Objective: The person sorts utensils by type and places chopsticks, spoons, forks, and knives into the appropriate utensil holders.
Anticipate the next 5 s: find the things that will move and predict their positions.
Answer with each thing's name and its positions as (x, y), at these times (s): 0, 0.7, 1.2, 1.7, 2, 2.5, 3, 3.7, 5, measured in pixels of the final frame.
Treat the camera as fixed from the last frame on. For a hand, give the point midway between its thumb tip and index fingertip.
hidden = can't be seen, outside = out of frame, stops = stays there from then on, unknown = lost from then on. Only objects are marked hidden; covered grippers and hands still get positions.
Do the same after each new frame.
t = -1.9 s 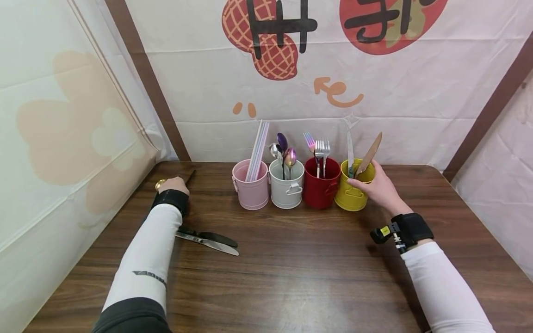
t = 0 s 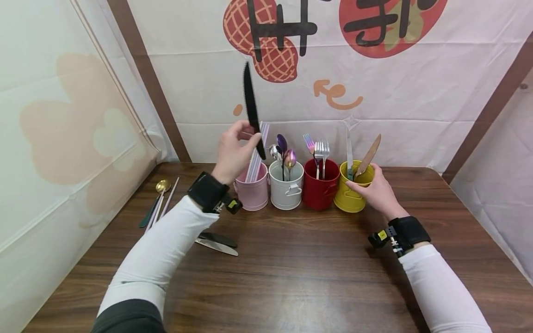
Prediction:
black pointed knife: (252, 111) (327, 125) (340, 145) (348, 160) (350, 164) stops
left hand: (247, 132) (323, 140) (333, 157) (332, 174) (333, 169) (320, 165) (246, 172) (184, 220) (177, 224)

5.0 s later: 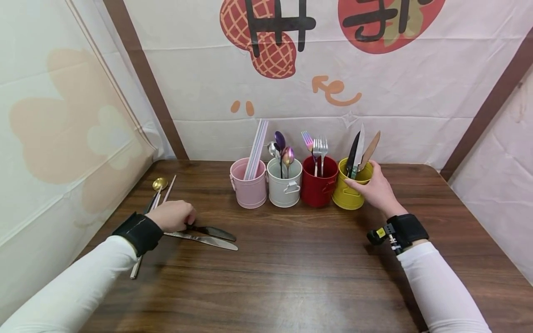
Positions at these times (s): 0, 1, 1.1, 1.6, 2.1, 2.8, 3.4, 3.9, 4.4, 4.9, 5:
black round-tipped knife: (197, 228) (199, 213) (203, 207) (226, 171) (261, 128) (323, 118) (347, 142) (344, 153) (351, 152) stops
left hand: (174, 223) (187, 215) (191, 209) (213, 184) (257, 150) (316, 138) (336, 157) (332, 162) (330, 159) (295, 159) (284, 160)

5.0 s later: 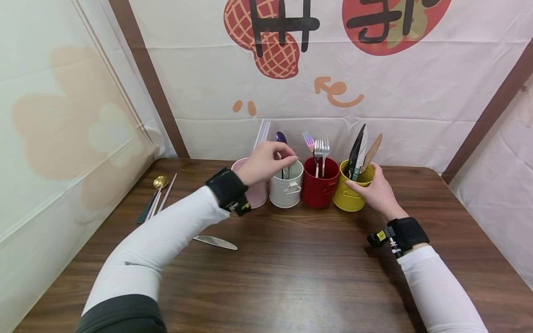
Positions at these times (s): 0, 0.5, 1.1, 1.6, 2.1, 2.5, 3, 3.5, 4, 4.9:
silver table knife: (199, 238) (199, 238) (199, 238) (196, 239) (195, 239) (196, 239) (195, 239) (211, 205) (258, 157) (332, 132)
left hand: (286, 160) (230, 172) (189, 222) (171, 236) (170, 234) (169, 234) (170, 236) (197, 209) (247, 178) (329, 146)

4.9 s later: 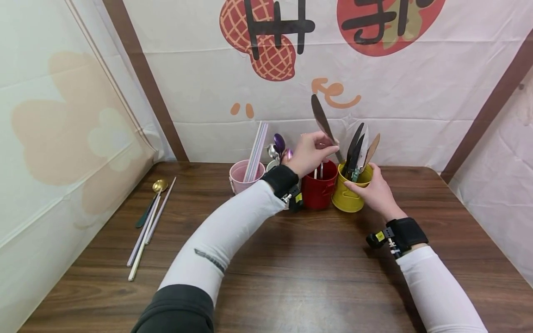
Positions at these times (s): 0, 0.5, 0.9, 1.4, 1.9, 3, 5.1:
silver table knife: (329, 132) (340, 143) (352, 149) (351, 157) (364, 162) stops
left hand: (326, 147) (338, 154) (338, 165) (335, 170) (333, 168) (260, 183) (158, 207)

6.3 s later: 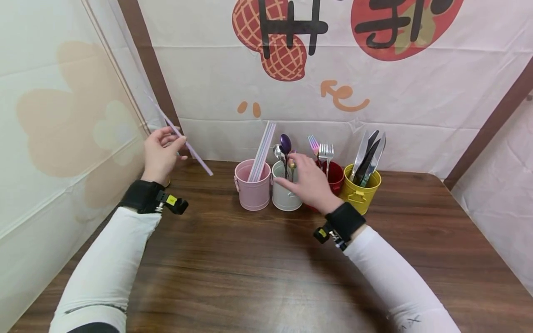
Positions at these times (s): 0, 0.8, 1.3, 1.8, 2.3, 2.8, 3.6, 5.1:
lavender chopstick: (177, 132) (224, 134) (231, 143) (242, 154) (260, 159) hidden hidden hidden
white chopstick: (148, 233) (148, 233) (148, 233) (148, 233) (148, 233) (148, 233) (148, 233) (161, 224)
left hand: (174, 135) (217, 138) (224, 148) (231, 158) (208, 156) (159, 174) (145, 224) (153, 219)
right hand: (272, 167) (248, 173) stops

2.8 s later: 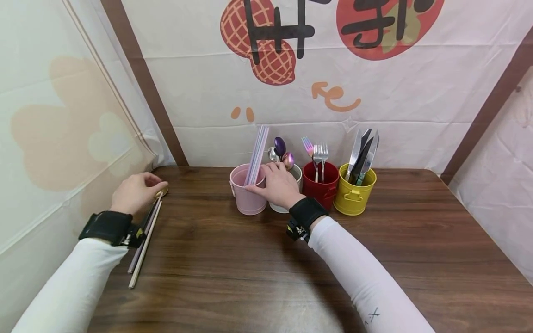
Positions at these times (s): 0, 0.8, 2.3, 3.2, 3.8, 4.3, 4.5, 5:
white chopstick: (146, 243) (146, 243) (158, 232) (168, 142) (221, 143) (234, 158) (235, 158) (242, 160)
left hand: (154, 182) (142, 233) (150, 228) (165, 145) (214, 147) (225, 164) (224, 165) (200, 168)

